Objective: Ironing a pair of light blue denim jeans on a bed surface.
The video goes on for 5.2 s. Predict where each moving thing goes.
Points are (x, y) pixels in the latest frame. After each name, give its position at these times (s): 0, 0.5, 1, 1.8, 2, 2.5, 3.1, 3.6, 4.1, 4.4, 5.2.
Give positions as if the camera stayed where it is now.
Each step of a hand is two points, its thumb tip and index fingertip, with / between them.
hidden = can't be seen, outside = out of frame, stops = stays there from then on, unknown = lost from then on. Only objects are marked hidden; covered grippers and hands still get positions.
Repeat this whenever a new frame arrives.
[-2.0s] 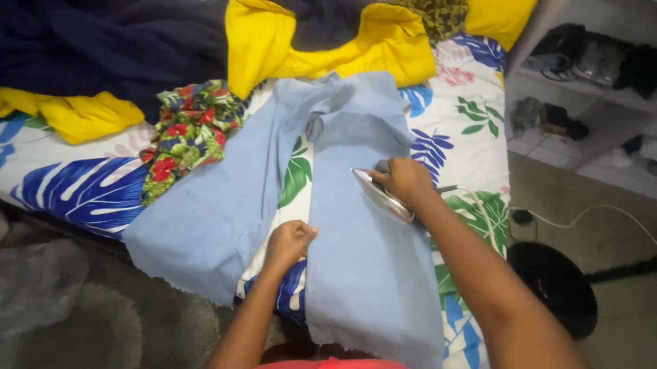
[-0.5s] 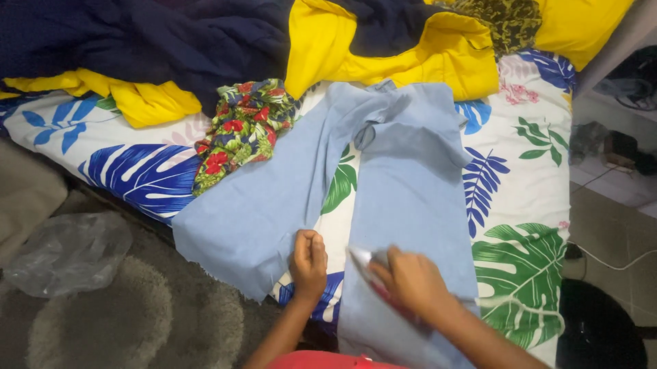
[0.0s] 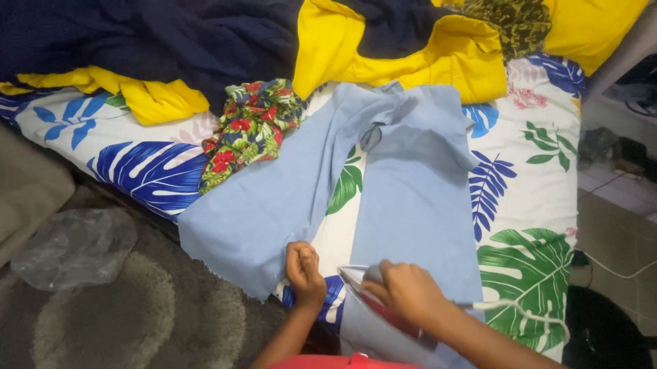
light blue denim jeans: (374, 197) (374, 197) (374, 197) (374, 197) (374, 197) (374, 197) (374, 197) (367, 191) (373, 181) (372, 180) (372, 190)
grey and red electric iron: (385, 299) (393, 327) (388, 193) (455, 302) (534, 239) (550, 224) (553, 218) (553, 218) (553, 218) (553, 218) (555, 211)
left hand: (306, 248)/(313, 252) (303, 246)/(313, 253) (310, 243)/(317, 253) (379, 232)/(365, 201) (386, 242)/(366, 206) (383, 239)/(368, 209) (356, 211)/(353, 211) (377, 150)/(372, 158) (369, 187)/(358, 168) (365, 229)/(354, 227) (360, 244)/(356, 255)
right hand: (364, 280)/(387, 275) (378, 315)/(403, 307) (370, 172)/(387, 172) (453, 274)/(466, 282) (559, 227)/(545, 243) (567, 228)/(543, 231) (500, 245)/(494, 251) (486, 173)/(484, 182) (469, 205)/(490, 197) (468, 269)/(475, 268) (548, 224)/(564, 229)

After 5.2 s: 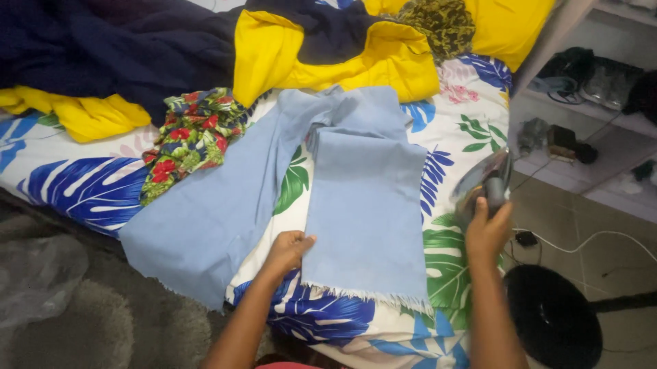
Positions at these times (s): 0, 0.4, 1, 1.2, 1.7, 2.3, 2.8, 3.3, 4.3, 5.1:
grey and red electric iron: (485, 188) (361, 248) (341, 239) (340, 233) (341, 250) (336, 239) (335, 271) (336, 226) (372, 300) (411, 290)
left hand: (314, 239)/(311, 250) (319, 267)/(312, 277) (318, 272)/(315, 281) (317, 273)/(310, 280) (316, 279)/(309, 285) (313, 282)/(305, 286) (312, 285)/(309, 295) (305, 292)/(304, 304) (357, 252)/(334, 217) (348, 232)/(323, 203)
right hand: (480, 200)/(496, 204) (358, 222)/(378, 225) (328, 212)/(342, 214) (328, 206)/(343, 208) (327, 226)/(344, 224) (320, 217)/(336, 216) (322, 244)/(338, 242) (319, 206)/(334, 206) (370, 275)/(390, 280) (415, 260)/(431, 266)

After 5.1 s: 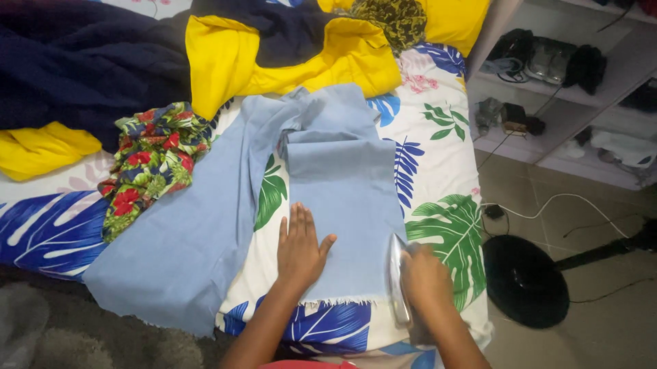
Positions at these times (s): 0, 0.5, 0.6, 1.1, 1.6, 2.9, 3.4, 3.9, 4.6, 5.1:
grey and red electric iron: (404, 282) (384, 217) (383, 213) (399, 217) (409, 270) (352, 275) (391, 318) (471, 163) (464, 166) (466, 174)
left hand: (335, 235)/(305, 209) (331, 231)/(306, 210) (330, 231)/(306, 210) (330, 232)/(306, 211) (330, 230)/(307, 210) (245, 200)/(269, 190) (282, 207)/(282, 194) (299, 225)/(290, 211) (301, 229)/(292, 216) (306, 231)/(287, 214)
right hand: (403, 252)/(419, 255) (376, 194)/(389, 195) (376, 188)/(392, 190) (397, 189)/(412, 193) (409, 241)/(426, 246) (333, 264)/(348, 254) (373, 308)/(376, 300) (489, 162)/(476, 170) (477, 158)/(465, 168) (428, 206)/(431, 207)

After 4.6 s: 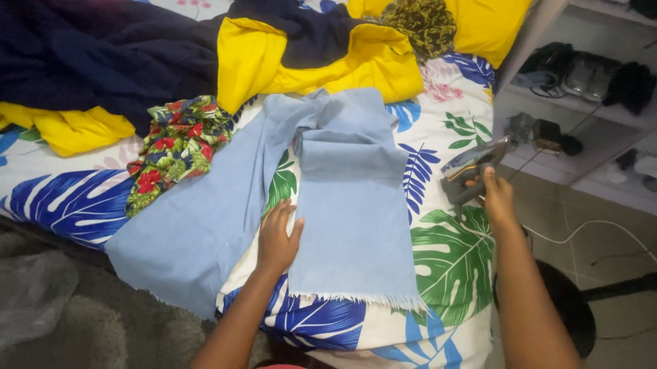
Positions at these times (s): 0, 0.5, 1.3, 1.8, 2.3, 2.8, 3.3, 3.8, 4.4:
light blue denim jeans: (303, 190) (303, 190) (263, 218) (252, 218) (251, 213) (252, 217) (243, 242) (191, 231) (222, 142)
left hand: (300, 220)/(294, 207) (306, 223)/(289, 205) (66, 285)/(50, 282) (281, 207)/(264, 179) (314, 235)/(293, 202) (346, 228)/(344, 184) (316, 237)/(345, 214) (76, 179)/(58, 157) outside/(109, 14)
right hand: (489, 168)/(476, 177) (432, 212)/(436, 214) (376, 214)/(370, 215) (266, 322)/(280, 326) (385, 230)/(384, 228) (349, 221)/(357, 222) (352, 230)/(352, 208) (386, 178)/(382, 166) (321, 24)/(343, 11)

